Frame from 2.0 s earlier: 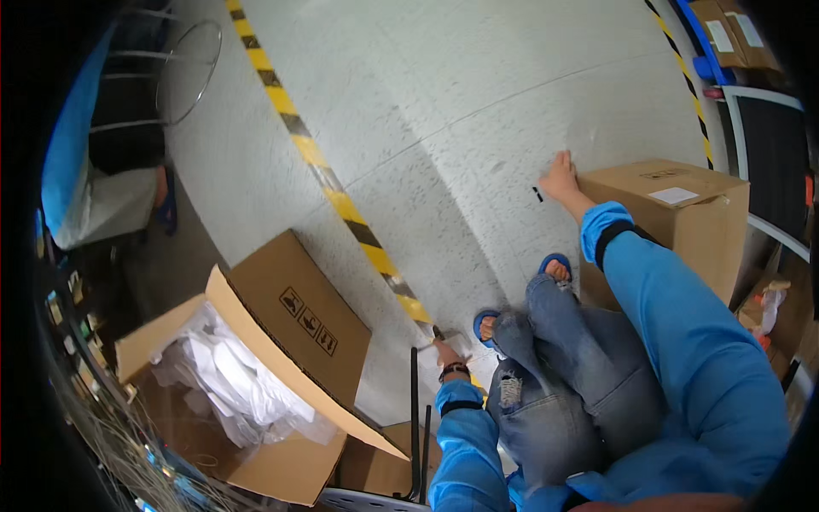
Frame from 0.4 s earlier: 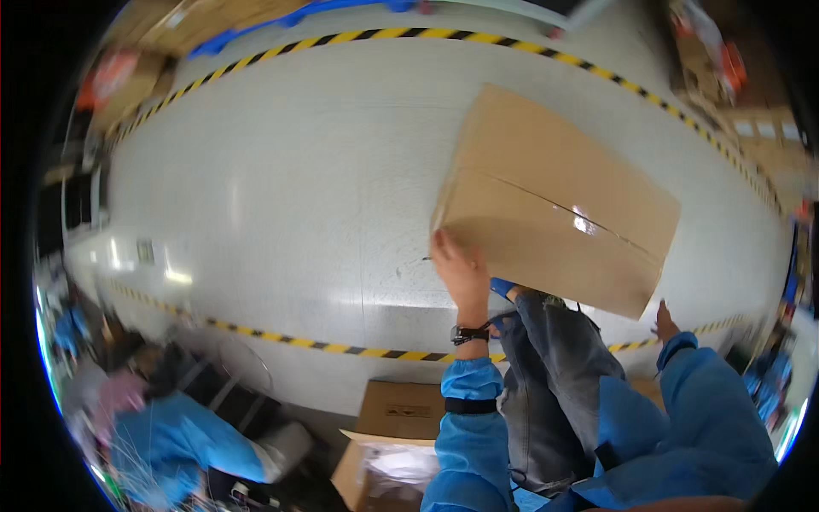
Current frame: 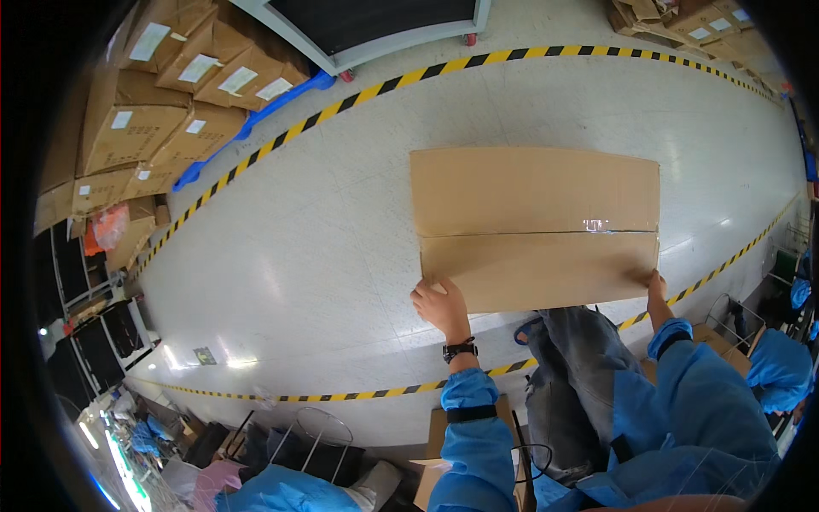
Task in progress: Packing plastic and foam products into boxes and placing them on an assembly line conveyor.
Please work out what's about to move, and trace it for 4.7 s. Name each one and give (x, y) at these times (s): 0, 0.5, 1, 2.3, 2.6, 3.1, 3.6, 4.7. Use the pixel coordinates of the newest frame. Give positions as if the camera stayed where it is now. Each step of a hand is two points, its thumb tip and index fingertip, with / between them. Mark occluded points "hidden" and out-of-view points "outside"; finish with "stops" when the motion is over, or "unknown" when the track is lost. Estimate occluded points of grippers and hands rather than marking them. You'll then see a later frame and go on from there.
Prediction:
brown product carton with white label: (537, 230) (535, 219) (502, 263) (329, 407) (333, 410) (331, 433) (357, 470) (348, 460)
strip of packing tape: (537, 232) (536, 220) (507, 266) (326, 408) (329, 407) (331, 434) (358, 456) (333, 449)
left hand: (440, 282)/(420, 281) (430, 263)/(426, 271) (430, 359)/(435, 365) (384, 456)/(396, 454) (390, 452)/(394, 449) (385, 453)/(385, 447) (378, 460)/(382, 453) (366, 438)/(367, 433)
right hand: (652, 267)/(648, 274) (660, 257)/(654, 256) (629, 210)/(629, 221) (296, 320)/(305, 300) (289, 329)/(299, 309) (349, 421)/(349, 417) (376, 458)/(368, 456) (356, 454)/(357, 449)

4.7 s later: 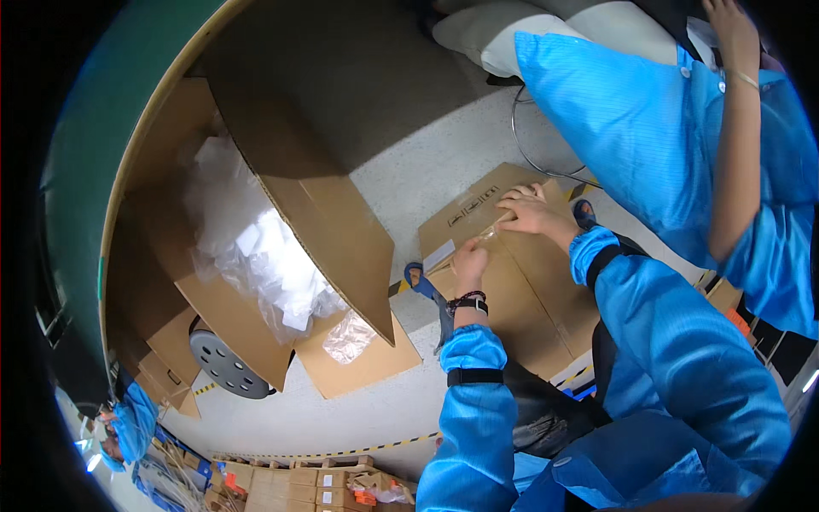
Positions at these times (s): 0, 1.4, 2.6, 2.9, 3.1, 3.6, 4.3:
strip of packing tape: (532, 292) (522, 296) (522, 294) (523, 294) (525, 292) (521, 283) (523, 270)
left hand: (481, 253)/(478, 240) (486, 256)/(482, 247) (486, 228)/(483, 233) (487, 237)/(486, 239) (489, 233)/(489, 235) (455, 228)/(457, 233) (498, 189)/(497, 197)
right hand: (501, 228)/(499, 205) (490, 244)/(495, 240) (483, 238)/(494, 232) (491, 236)/(489, 229) (485, 230)/(486, 224) (483, 216)/(496, 216) (491, 178)/(501, 183)

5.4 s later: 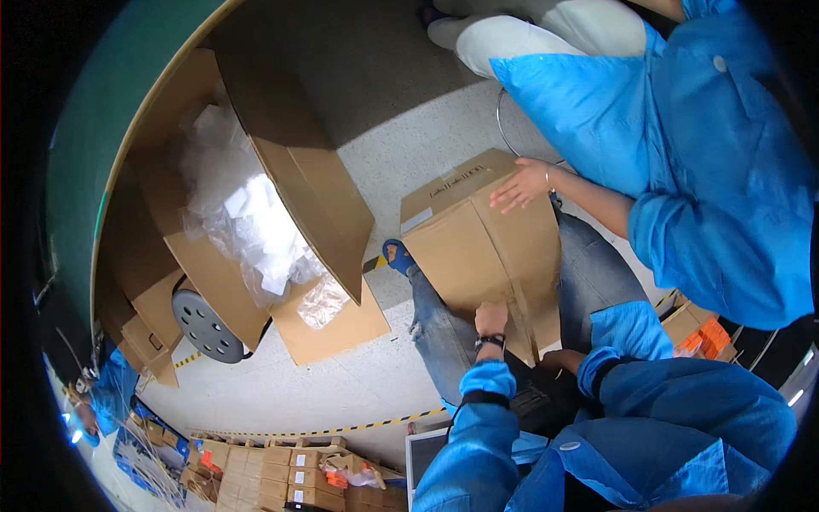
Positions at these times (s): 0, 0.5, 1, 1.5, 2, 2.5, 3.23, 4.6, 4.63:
strip of packing tape: (505, 275) (530, 322) (566, 390) (527, 417) (538, 399) (583, 443) (388, 501) (261, 453) (257, 458)
left hand: (505, 295)/(493, 307) (525, 330)/(523, 333) (556, 395)/(550, 396) (545, 440)/(541, 436) (532, 387)/(535, 371) (553, 447)/(554, 436) (393, 500)/(407, 485) (227, 457)/(217, 446) (223, 462)/(214, 451)
right hand: (533, 367)/(543, 367) (534, 414)/(536, 410) (603, 421)/(589, 429) (518, 363)/(517, 360) (574, 411)/(574, 408) (607, 452)/(610, 446) (395, 506)/(385, 506) (336, 405)/(337, 385) (328, 408)/(328, 381)

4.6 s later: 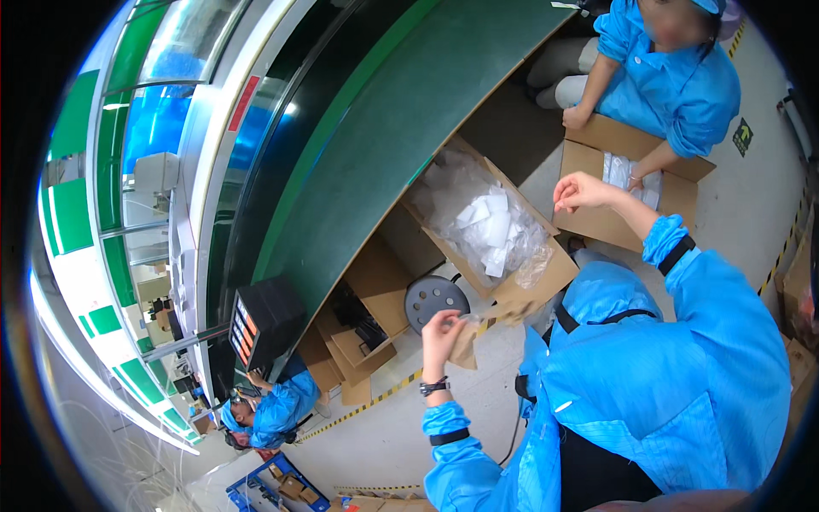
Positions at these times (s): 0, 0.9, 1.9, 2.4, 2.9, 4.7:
strip of packing tape: (496, 314) (462, 305) (400, 362) (411, 376) (404, 378) (455, 337)
left hand: (465, 322)/(460, 314) (428, 352)/(427, 355) (365, 375)/(363, 369) (372, 406)/(371, 399) (333, 430)/(333, 427) (327, 435)/(322, 426)
right hand: (556, 213)/(554, 209) (491, 262)/(497, 272) (545, 232)/(544, 233) (453, 328)/(426, 301) (486, 335)/(469, 323) (606, 193)/(610, 192)

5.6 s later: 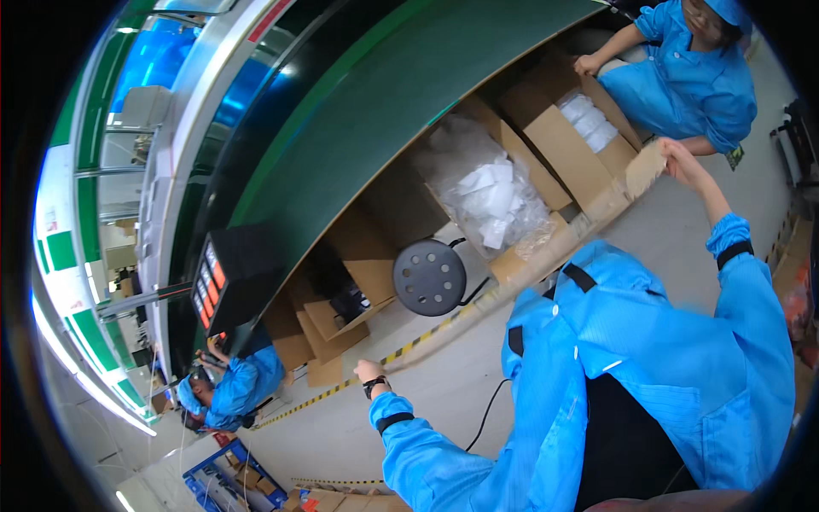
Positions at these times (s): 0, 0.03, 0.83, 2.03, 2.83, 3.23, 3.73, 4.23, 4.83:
strip of packing tape: (518, 282) (511, 293) (584, 307) (564, 233) (568, 222) (564, 201) (544, 200) (541, 211) (537, 219)
open carton of plastic bags and foam: (486, 195) (486, 195) (485, 185) (485, 177) stops
left hand: (367, 373)/(361, 372) (374, 372)/(367, 372) (524, 260)/(528, 256) (554, 225)/(555, 227) (546, 217)/(549, 227) (549, 215)/(551, 224) (549, 215)/(553, 223) (550, 218)/(552, 226) (560, 226)/(554, 235)
right hand: (646, 149)/(645, 151) (645, 153)/(643, 156) (651, 246)/(651, 243) (562, 216)/(566, 217) (582, 203)/(575, 207) (579, 180)/(571, 184) (550, 176)/(539, 182) (537, 199)/(536, 201) (551, 222)/(549, 215)

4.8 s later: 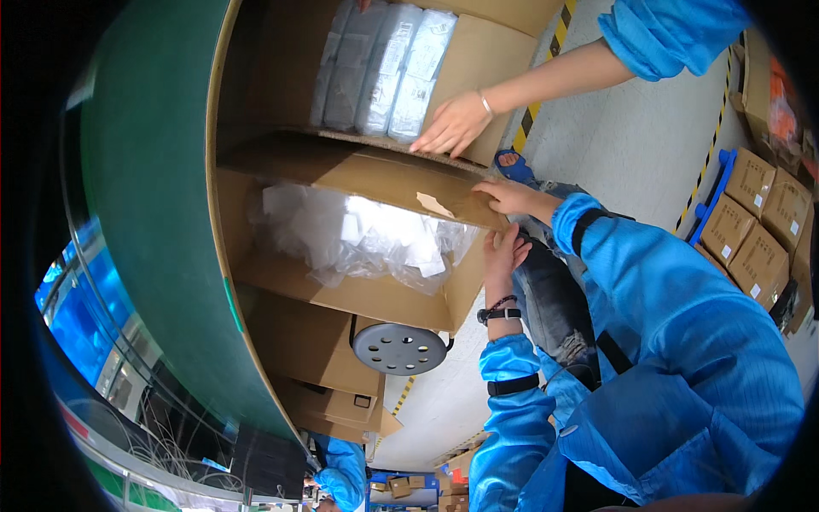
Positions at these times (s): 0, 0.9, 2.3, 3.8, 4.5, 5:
strip of packing tape: (467, 218) (462, 200) (485, 213) hidden (493, 202) (511, 217)
open carton of plastic bags and foam: (358, 234) (355, 233) (360, 231) (339, 222) (364, 220) (363, 235)
left hand: (509, 224)/(504, 228) (506, 237)/(477, 198) (499, 238)/(459, 222) (461, 212)/(463, 193) (495, 204)/(492, 203) (506, 221)/(500, 199)
right hand: (487, 202)/(477, 191) (490, 200)/(481, 196) (503, 247)/(491, 210) (522, 212)/(512, 195) (504, 221)/(508, 217) (507, 237)/(511, 224)

